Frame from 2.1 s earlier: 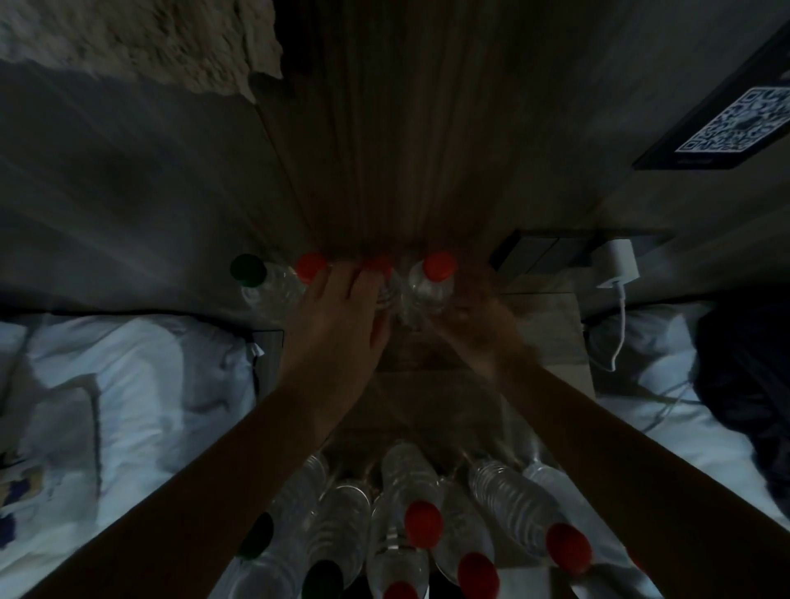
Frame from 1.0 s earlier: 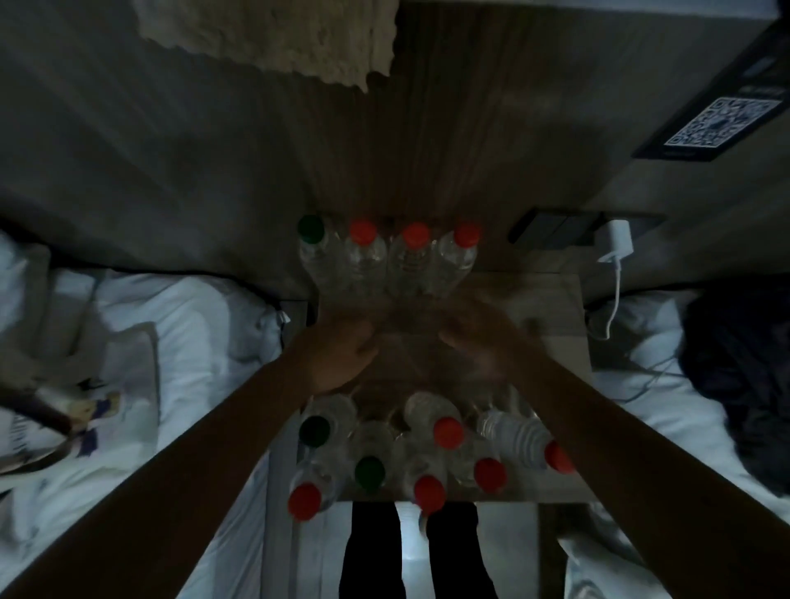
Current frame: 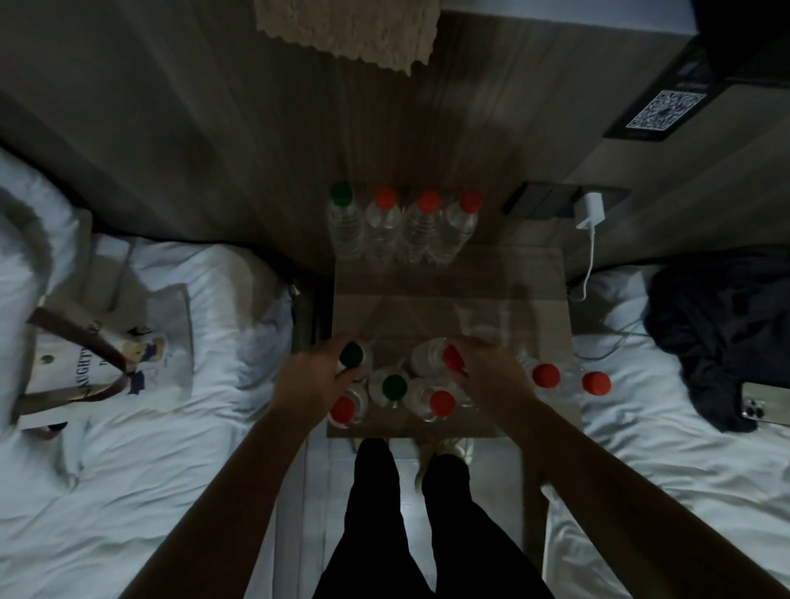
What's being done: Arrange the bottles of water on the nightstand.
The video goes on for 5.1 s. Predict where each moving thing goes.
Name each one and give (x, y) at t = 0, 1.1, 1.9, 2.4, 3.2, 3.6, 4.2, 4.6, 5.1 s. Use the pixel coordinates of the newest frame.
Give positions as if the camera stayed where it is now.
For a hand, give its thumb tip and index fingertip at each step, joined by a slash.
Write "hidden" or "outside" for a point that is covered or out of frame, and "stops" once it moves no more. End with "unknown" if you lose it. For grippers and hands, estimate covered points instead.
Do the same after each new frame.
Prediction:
green-capped water bottle: (354, 358) (346, 254) stops
red-capped water bottle: (436, 358) (380, 254) (387, 262) stops
red-capped ribbed water bottle: (533, 372) (533, 372) (533, 372) (533, 372) (533, 372) (533, 372) (536, 377) (534, 358) (443, 275)
red-capped water bottle: (571, 377) (571, 377) (571, 377) (571, 377) hidden hidden (584, 383) (586, 362) (489, 273)
left hand: (364, 359)/(356, 335) (351, 242)/(345, 223) (363, 281)/(336, 255) (365, 277)/(351, 248) (361, 309)/(342, 294) (514, 355)/(477, 338) (565, 382)/(549, 358) (555, 361)/(538, 343) (455, 277)/(441, 265)
right hand: (442, 360)/(443, 340) (377, 241)/(385, 229) (371, 281)/(381, 269) (365, 286)/(380, 270) (403, 301)/(413, 284) (559, 358)/(560, 333) (588, 384)/(583, 369) (571, 362)/(576, 348) (476, 272)/(483, 262)

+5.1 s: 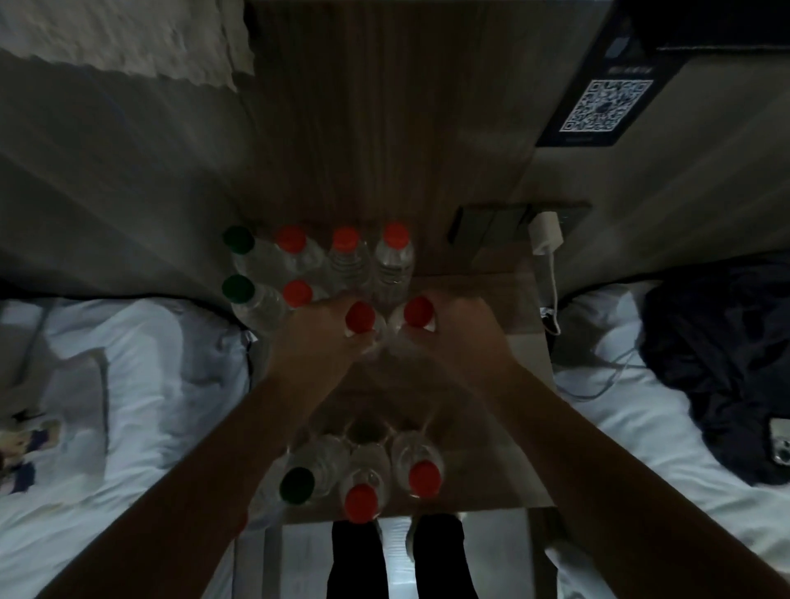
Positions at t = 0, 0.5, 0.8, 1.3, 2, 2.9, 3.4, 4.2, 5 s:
green-capped water bottle: (316, 467) (316, 467) (316, 467) (316, 467) (316, 467) (316, 467) (293, 480) (272, 422) (246, 359)
red-capped water bottle: (364, 479) (364, 479) (364, 479) (364, 479) (364, 479) (364, 479) (359, 482) (339, 424) (306, 353)
red-capped ribbed water bottle: (364, 329) (343, 323) (347, 325) (354, 320) (351, 306) stops
red-capped water bottle: (412, 325) (391, 320) (393, 324) (398, 318) (396, 305) stops
left hand: (377, 330)/(360, 316) (367, 328)/(346, 289) (352, 370)/(344, 352) (369, 346)/(366, 367) (360, 354)/(355, 367) (319, 377)/(320, 363) (290, 498)/(302, 457) (273, 424)/(267, 390) (257, 356)/(248, 324)
right hand: (402, 323)/(414, 307) (387, 327)/(401, 305) (376, 355)/(402, 320) (375, 346)/(395, 330) (376, 347)/(397, 337) (362, 356)/(375, 349) (328, 493)/(334, 470) (319, 441)/(338, 403) (284, 358)/(303, 336)

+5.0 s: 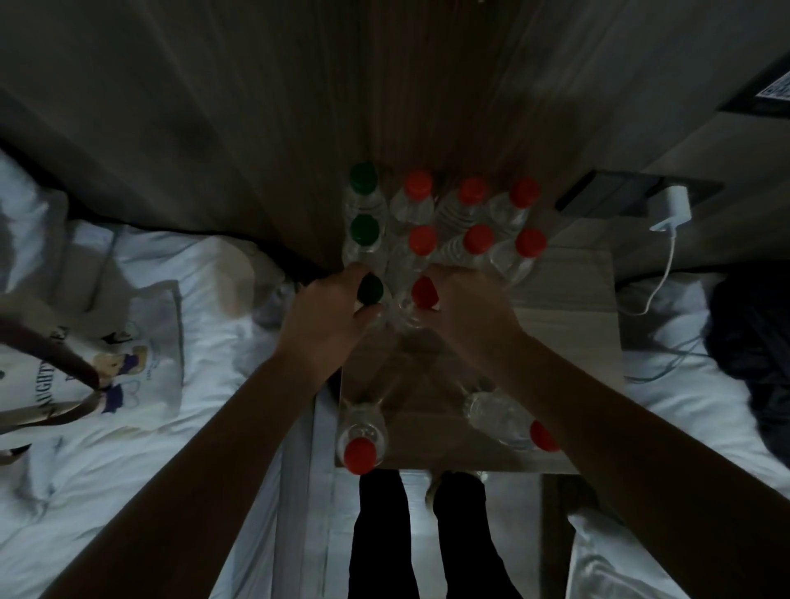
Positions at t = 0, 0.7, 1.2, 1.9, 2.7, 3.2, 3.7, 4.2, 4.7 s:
red-capped water bottle: (362, 438) (362, 438) (362, 438) (362, 438) (372, 446) (373, 436) (455, 389) (478, 362) (462, 362)
red-capped water bottle: (507, 420) (507, 420) (507, 420) (507, 427) (507, 436) (518, 433) (533, 392) (524, 370) (515, 365)
left hand: (383, 301)/(371, 268) (407, 313)/(380, 292) (380, 321)/(372, 302) (381, 322)/(366, 297) (383, 424)/(382, 405) (395, 454)/(383, 426) (477, 398)/(462, 382) (499, 369)/(490, 360) (479, 390)/(443, 353)
right hand: (407, 306)/(423, 286) (388, 319)/(413, 304) (401, 332)/(413, 319) (383, 316)/(403, 303) (467, 400)/(473, 354) (519, 446)/(521, 403) (531, 397)/(546, 369) (521, 378)/(534, 349) (496, 397)/(514, 364)

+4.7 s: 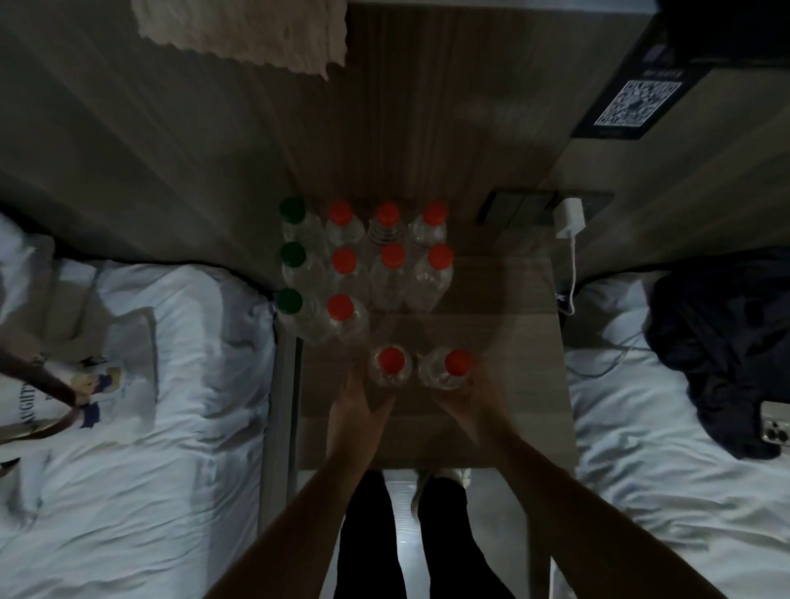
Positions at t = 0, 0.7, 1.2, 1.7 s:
red-capped water bottle: (390, 366) (390, 330) (391, 317) (391, 318)
red-capped water bottle: (444, 367) (434, 327) (436, 317) (435, 317)
left hand: (403, 390)/(375, 358) (395, 343)/(392, 351) (394, 339)/(387, 346) (397, 339)/(380, 346)
right hand: (425, 396)/(445, 366) (416, 336)/(428, 324) (413, 333)/(426, 325) (416, 340)/(426, 336)

